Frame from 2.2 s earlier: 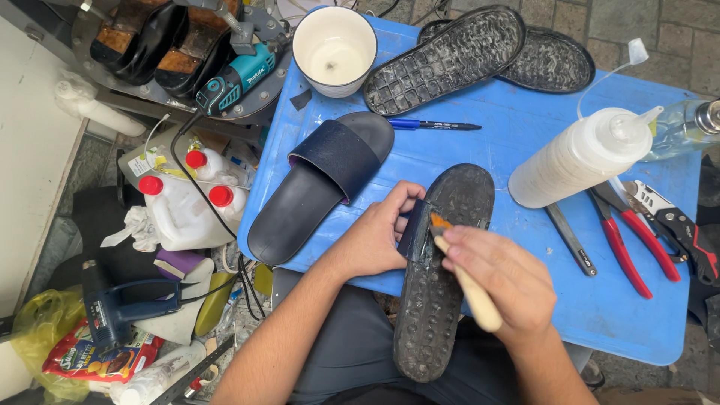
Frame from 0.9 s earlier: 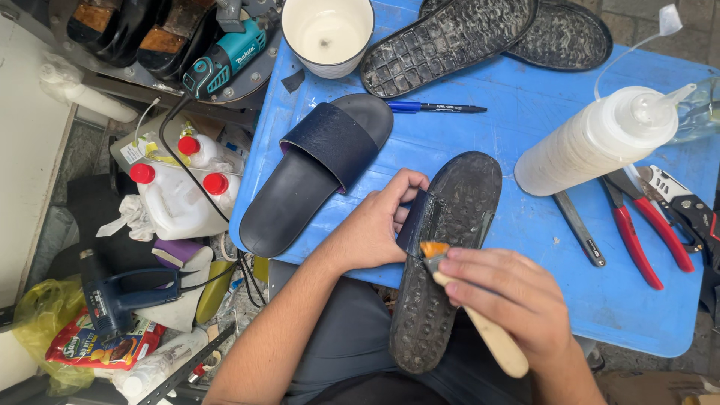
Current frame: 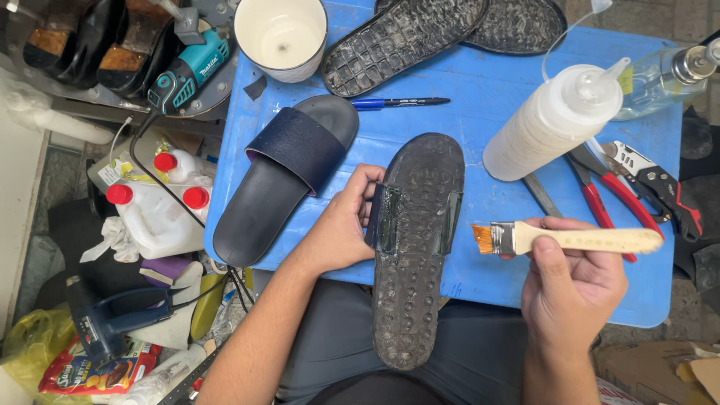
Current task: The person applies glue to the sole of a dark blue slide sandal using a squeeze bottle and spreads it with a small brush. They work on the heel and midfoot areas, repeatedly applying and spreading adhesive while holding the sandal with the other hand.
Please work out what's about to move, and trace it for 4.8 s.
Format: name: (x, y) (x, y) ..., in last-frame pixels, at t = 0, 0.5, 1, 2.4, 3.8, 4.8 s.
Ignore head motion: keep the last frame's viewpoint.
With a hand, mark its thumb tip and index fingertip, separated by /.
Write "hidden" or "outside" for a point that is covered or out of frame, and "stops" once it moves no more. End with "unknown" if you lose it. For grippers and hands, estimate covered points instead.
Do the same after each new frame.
dark blue slide sandal with dimpled underside: (414, 247) (426, 210) (457, 223) (410, 177) stops
small wooden-handled brush: (567, 240) (570, 249) (616, 196) (535, 231) (549, 220) (555, 254)
white glue squeeze bottle: (551, 124) (551, 124) (551, 124) (551, 124) (540, 161) (527, 203)
left hand: (407, 246)/(395, 183) (425, 234)/(359, 187) (372, 261)/(365, 209) (375, 243)/(370, 172) (376, 247)/(378, 176) (376, 245)/(376, 175)
right hand: (545, 242)/(550, 229) (602, 248)/(579, 242) (653, 209)/(624, 194) (573, 201)/(546, 194) (536, 180)/(546, 159) (528, 223)/(549, 185)

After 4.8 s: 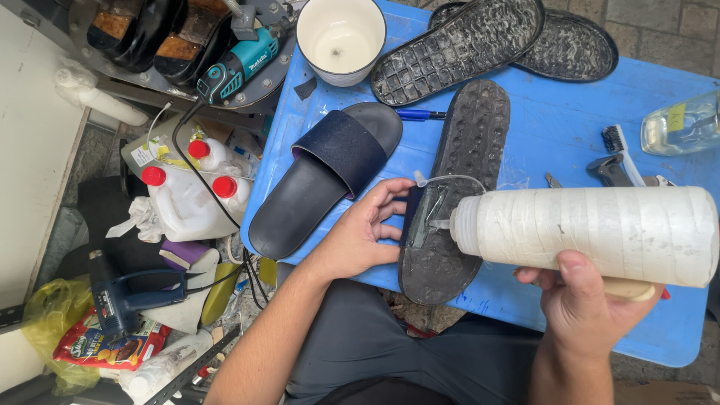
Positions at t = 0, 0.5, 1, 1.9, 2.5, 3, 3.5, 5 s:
small wooden-handled brush: (602, 286) (595, 298) (548, 257) (564, 253) (521, 229) (465, 246) (480, 235) (466, 270)
white glue squeeze bottle: (585, 232) (575, 246) (559, 183) (574, 138) stops
right hand: (577, 252)/(600, 215) (572, 268)/(583, 242) (617, 197)/(555, 177) (648, 246)/(618, 221) (495, 224)/(507, 214) (446, 235)/(451, 214) (459, 225)/(466, 208) (442, 256)/(445, 239)

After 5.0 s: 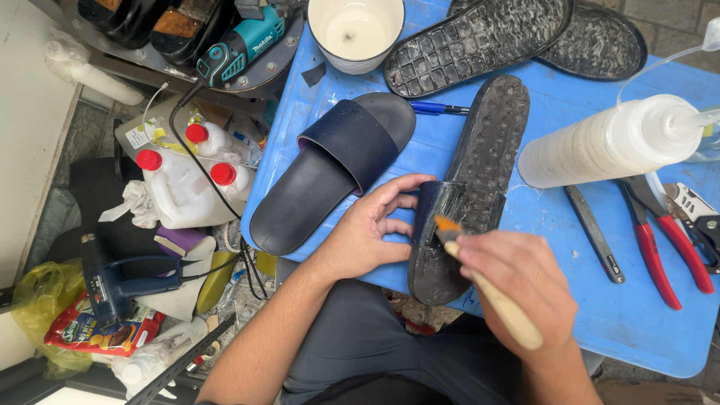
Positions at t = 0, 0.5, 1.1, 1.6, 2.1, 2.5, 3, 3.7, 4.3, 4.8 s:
small wooden-handled brush: (487, 282) (486, 263) (485, 277) (490, 274) (481, 310) (490, 321) (480, 315) (483, 340) (481, 292) (493, 280)
right hand: (460, 264)/(467, 249) (462, 243)/(467, 228) (459, 263)/(464, 240) (464, 266)/(470, 245) (459, 303)/(463, 275) (456, 301)/(466, 283) (460, 307)/(461, 286) (452, 311)/(461, 298) (457, 276)/(471, 253) (469, 258)/(478, 242)

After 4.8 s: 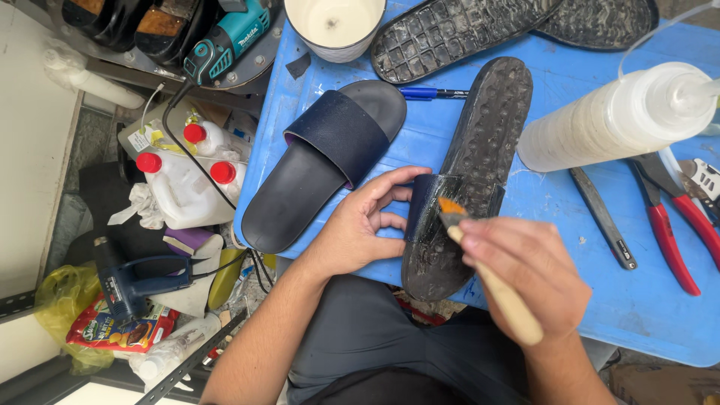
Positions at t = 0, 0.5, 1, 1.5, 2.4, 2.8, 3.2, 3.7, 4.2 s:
dark blue slide sandal with dimpled underside: (469, 180) (468, 181) (469, 181) (462, 164) (460, 167) (466, 194) (466, 206) (473, 210) (472, 203)
small wooden-handled brush: (488, 271) (493, 347) (524, 320) (638, 290) (561, 200) (578, 246) (684, 212) (665, 218) (657, 189)
white glue squeeze bottle: (615, 118) (615, 118) (615, 118) (615, 118) (614, 116) (636, 153) outside (684, 150) (686, 115)
left hand: (414, 248)/(427, 170) (414, 250)/(425, 172) (410, 249)/(426, 172) (418, 232)/(419, 157) (422, 229)/(416, 154) (419, 244)/(430, 171) (416, 251)/(431, 179) (421, 253)/(441, 179) (420, 247)/(438, 175)
right hand: (464, 248)/(472, 232) (454, 325)/(458, 304) (494, 312)/(487, 283) (604, 294)/(654, 273) (641, 145)/(522, 133) (689, 166)/(616, 134) outside/(691, 134) (651, 171)/(649, 149) (661, 136)/(672, 119)

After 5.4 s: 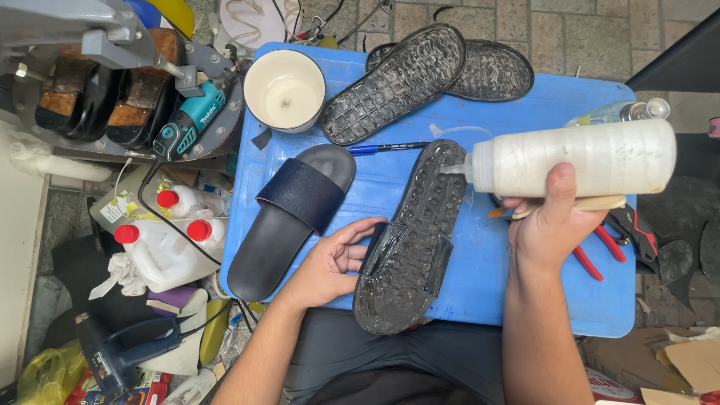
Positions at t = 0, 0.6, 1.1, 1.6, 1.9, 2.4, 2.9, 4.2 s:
dark blue slide sandal with dimpled underside: (413, 237) (413, 236) (415, 239) (415, 236) (415, 236) (414, 236) (398, 243) (394, 241)
small wooden-handled brush: (557, 206) (547, 257) (569, 208) (576, 200) (575, 236) (535, 260) (489, 212) (468, 172)
white glue squeeze bottle: (574, 160) (543, 212) (589, 164) (600, 156) (595, 195) (546, 216) (502, 147) (497, 102)
left hand: (376, 283)/(383, 219) (376, 282)/(382, 217) (376, 285)/(384, 220) (377, 283)/(384, 217) (377, 281)/(383, 217) (377, 281)/(383, 217) (361, 289)/(366, 225) (356, 287)/(363, 221)
right hand: (568, 166)/(578, 150) (537, 225)/(548, 202) (584, 165)/(601, 151) (595, 158)/(607, 144) (590, 201)/(605, 182) (572, 224)/(553, 200) (539, 143)/(493, 138) (459, 178)/(464, 162)

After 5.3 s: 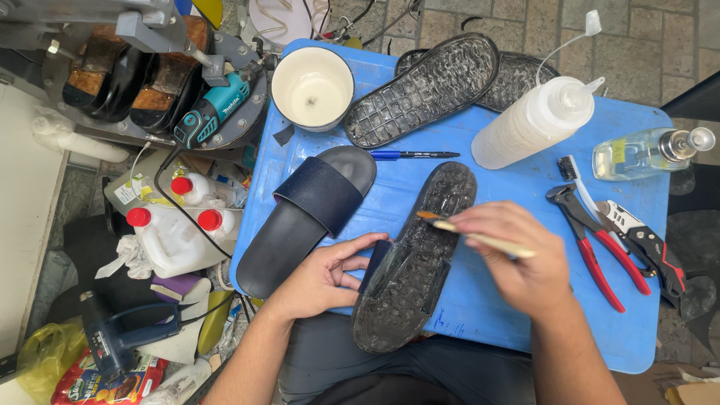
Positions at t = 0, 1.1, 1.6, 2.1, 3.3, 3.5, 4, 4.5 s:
small wooden-handled brush: (476, 234) (491, 224) (507, 222) (469, 277) (503, 235) (515, 220) (499, 288) (524, 264)
right hand: (463, 236)/(462, 223) (478, 227)/(480, 212) (492, 221)/(497, 206) (457, 279)/(460, 261) (489, 234)/(491, 225) (500, 216)/(503, 205) (485, 285)/(484, 274) (508, 269)/(507, 260)

